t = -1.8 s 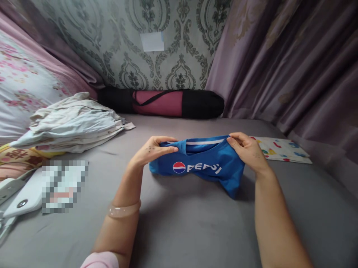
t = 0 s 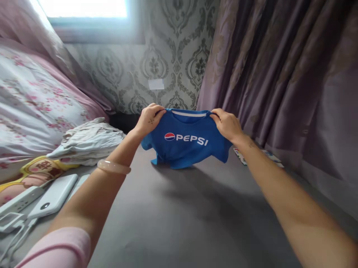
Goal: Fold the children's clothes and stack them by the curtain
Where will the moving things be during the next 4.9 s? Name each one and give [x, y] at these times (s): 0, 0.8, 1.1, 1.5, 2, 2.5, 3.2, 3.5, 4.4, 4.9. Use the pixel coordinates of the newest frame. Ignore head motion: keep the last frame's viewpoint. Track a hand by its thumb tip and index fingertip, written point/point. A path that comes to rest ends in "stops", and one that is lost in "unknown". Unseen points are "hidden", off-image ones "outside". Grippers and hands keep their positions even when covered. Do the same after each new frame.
blue Pepsi child's T-shirt: [186, 143] [184, 129] [188, 138] [182, 141] [185, 139] [186, 138] [186, 188] [185, 199] [185, 184] [184, 185]
left hand: [166, 111]/[167, 112] [170, 86]/[171, 90] [169, 94]/[170, 97] [171, 98]/[169, 101] [164, 92]/[165, 95] [150, 91]/[152, 84] [164, 134]/[164, 137] [168, 154]/[168, 156] [171, 146]/[170, 147] [176, 150]/[176, 147]
right hand: [212, 115]/[210, 113] [211, 95]/[210, 95] [208, 97]/[207, 98] [208, 105]/[207, 108] [214, 94]/[213, 99] [234, 94]/[230, 89] [205, 134]/[203, 137] [199, 155]/[197, 156] [196, 149]/[196, 149] [193, 147]/[194, 148]

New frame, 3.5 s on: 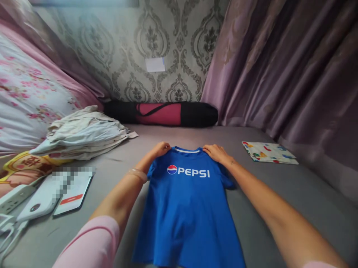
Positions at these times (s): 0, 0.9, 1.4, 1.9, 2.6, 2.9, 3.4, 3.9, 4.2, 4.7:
blue Pepsi child's T-shirt: [188, 197] [188, 181] [187, 181] [188, 183] [190, 183] [190, 184] [189, 180] stops
left hand: [170, 148]/[170, 150] [173, 138]/[171, 140] [178, 143]/[179, 140] [193, 145]/[196, 144] [206, 150]/[203, 144] [206, 150]/[203, 144] [157, 144]/[157, 143] [155, 147]/[152, 148] [153, 145]/[152, 143] [147, 145]/[151, 142]
right hand: [204, 150]/[203, 150] [201, 141]/[201, 142] [197, 140]/[198, 141] [220, 153]/[223, 155] [226, 148]/[228, 148] [227, 149]/[230, 151] unknown

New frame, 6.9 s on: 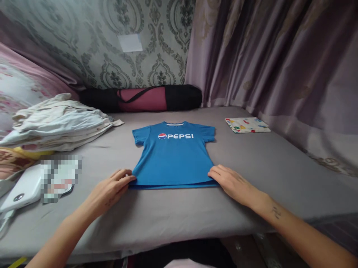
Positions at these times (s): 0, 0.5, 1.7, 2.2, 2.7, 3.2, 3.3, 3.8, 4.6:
left hand: [129, 183]/[138, 180] [128, 183]/[140, 181] [211, 185]/[211, 182] [214, 182]/[212, 183] [218, 184]/[216, 185] [223, 183]/[220, 187] [224, 184]/[220, 188] [224, 193]/[224, 191] [135, 149]/[134, 141]
right hand: [219, 178]/[211, 182] [220, 178]/[212, 184] [218, 179]/[219, 176] [223, 182]/[221, 185] [229, 183]/[228, 187] [215, 139]/[209, 139] [217, 138]/[212, 139] [184, 147]/[186, 138] [169, 155]/[166, 157]

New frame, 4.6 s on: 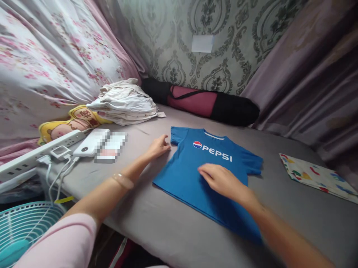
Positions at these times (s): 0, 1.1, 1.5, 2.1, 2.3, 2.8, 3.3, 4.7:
left hand: [169, 147]/[170, 139] [170, 139]/[172, 135] [189, 168]/[192, 154] [185, 179]/[188, 164] [178, 184]/[184, 168] [182, 171]/[180, 172] [257, 161]/[253, 161] unknown
right hand: [203, 172]/[197, 171] [157, 195]/[160, 174] [208, 169]/[203, 164] [224, 206]/[219, 186] [229, 224]/[223, 199] [249, 265]/[238, 240] [254, 217]/[255, 222] [243, 228]/[229, 200]

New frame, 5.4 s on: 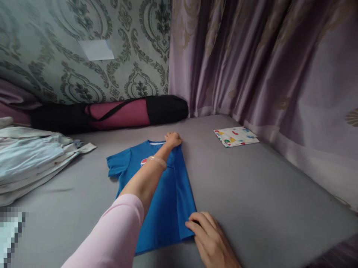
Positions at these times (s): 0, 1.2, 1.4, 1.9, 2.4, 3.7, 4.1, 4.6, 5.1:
blue Pepsi child's T-shirt: [161, 189] [161, 188] [156, 189] [156, 189] [156, 189] [156, 189] [156, 189] [155, 190] [153, 192]
left hand: [182, 140]/[180, 141] [181, 140]/[179, 138] [181, 153]/[180, 149] [197, 232]/[197, 208] [201, 258]/[199, 217] [113, 225]/[111, 216] [116, 226]/[112, 216] [110, 224]/[107, 227] [102, 227]/[100, 235]
right hand: [201, 229]/[185, 226] [204, 241]/[193, 242] [203, 196]/[194, 196] [166, 151]/[171, 143] [169, 150]/[171, 143] [183, 150]/[177, 147] [182, 147]/[177, 142] [170, 148]/[173, 142] [109, 160]/[113, 160]

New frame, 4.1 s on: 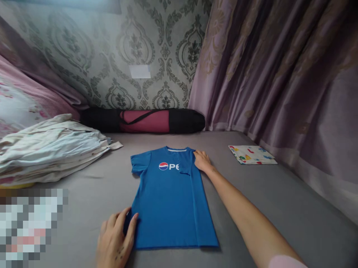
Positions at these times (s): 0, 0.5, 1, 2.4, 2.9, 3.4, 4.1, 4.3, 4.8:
blue Pepsi child's T-shirt: [171, 194] [171, 194] [169, 195] [181, 192] [180, 193] [181, 193] [179, 192] stops
left hand: [136, 219]/[132, 210] [132, 216]/[128, 219] [125, 217]/[122, 224] [159, 222]/[167, 216] [158, 228]/[166, 221] [160, 240]/[170, 223] [177, 236]/[174, 215] [175, 230]/[175, 208] [172, 231]/[174, 212]
right hand: [197, 157]/[192, 152] [186, 156]/[189, 152] [134, 159]/[136, 159] [175, 155]/[175, 154] [176, 164]/[179, 149] [163, 149]/[161, 150] [159, 153]/[159, 149] [155, 161]/[158, 152] [177, 143]/[175, 146]

